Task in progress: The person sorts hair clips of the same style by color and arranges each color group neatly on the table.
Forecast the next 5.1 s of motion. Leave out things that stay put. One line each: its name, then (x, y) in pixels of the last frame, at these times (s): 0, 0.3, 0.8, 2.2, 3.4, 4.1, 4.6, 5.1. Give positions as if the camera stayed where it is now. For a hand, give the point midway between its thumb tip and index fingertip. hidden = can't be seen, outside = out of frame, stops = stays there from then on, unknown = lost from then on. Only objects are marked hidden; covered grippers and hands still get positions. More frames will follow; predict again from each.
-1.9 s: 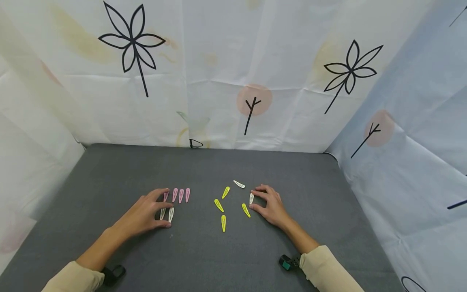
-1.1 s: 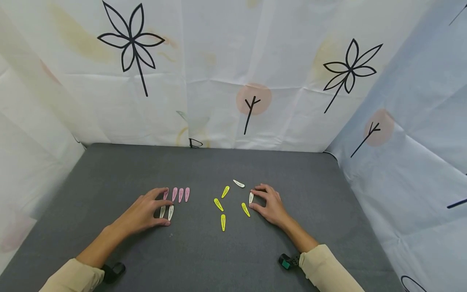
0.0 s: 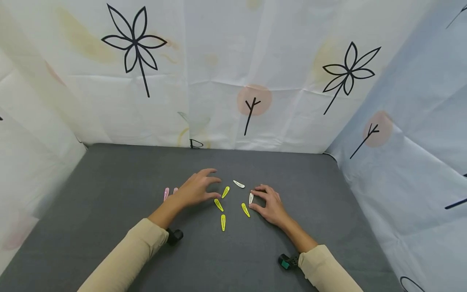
white hair clip: (239, 184) (239, 184) (239, 184) (239, 183) (231, 186) (200, 199) (181, 210) (179, 213)
left hand: (219, 191) (229, 189) (235, 185) (239, 184) (233, 188) (200, 203) (181, 214) (180, 216)

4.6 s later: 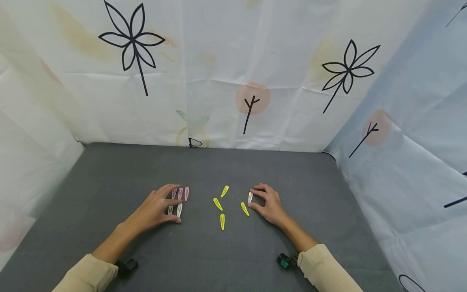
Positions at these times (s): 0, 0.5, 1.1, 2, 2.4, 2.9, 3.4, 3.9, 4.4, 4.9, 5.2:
white hair clip: (250, 197) (250, 198) (229, 196) (186, 213) (186, 212) (186, 213) (186, 213) (186, 213) (186, 213) (186, 213) hidden
left hand: (180, 213) (178, 215) (177, 216) (178, 215) (178, 215) (178, 215) (178, 215) (178, 216) (182, 214) (201, 215) (210, 214)
right hand: (249, 199) (248, 199) (226, 197) (181, 215) (181, 215) (193, 213) (232, 209) (241, 212) stops

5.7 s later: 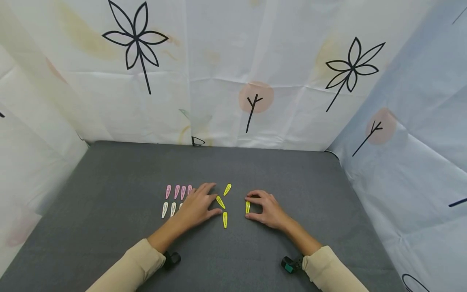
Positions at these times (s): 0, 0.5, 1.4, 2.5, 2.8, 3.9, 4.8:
yellow hair clip: (220, 202) (220, 202) (206, 205) (204, 211) stops
yellow hair clip: (225, 219) (225, 219) (225, 219) (225, 219) (225, 219) (212, 212) (211, 211)
left hand: (218, 206) (220, 206) (206, 208) (207, 215) (220, 221) (212, 216) (213, 213)

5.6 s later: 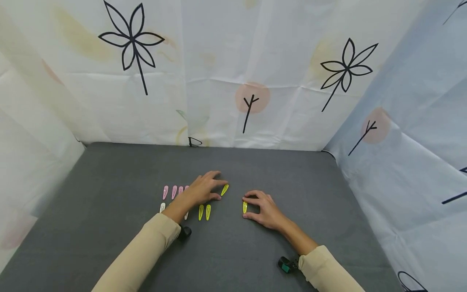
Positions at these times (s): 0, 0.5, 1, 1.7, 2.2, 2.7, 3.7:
yellow hair clip: (225, 190) (225, 190) (221, 196) (214, 212) stops
yellow hair clip: (244, 207) (245, 207) (245, 207) (245, 207) (244, 207) (226, 211) (222, 211)
left hand: (224, 191) (225, 191) (221, 199) (214, 215) stops
right hand: (242, 209) (241, 209) (242, 209) (242, 209) (240, 209) (222, 213) (218, 214)

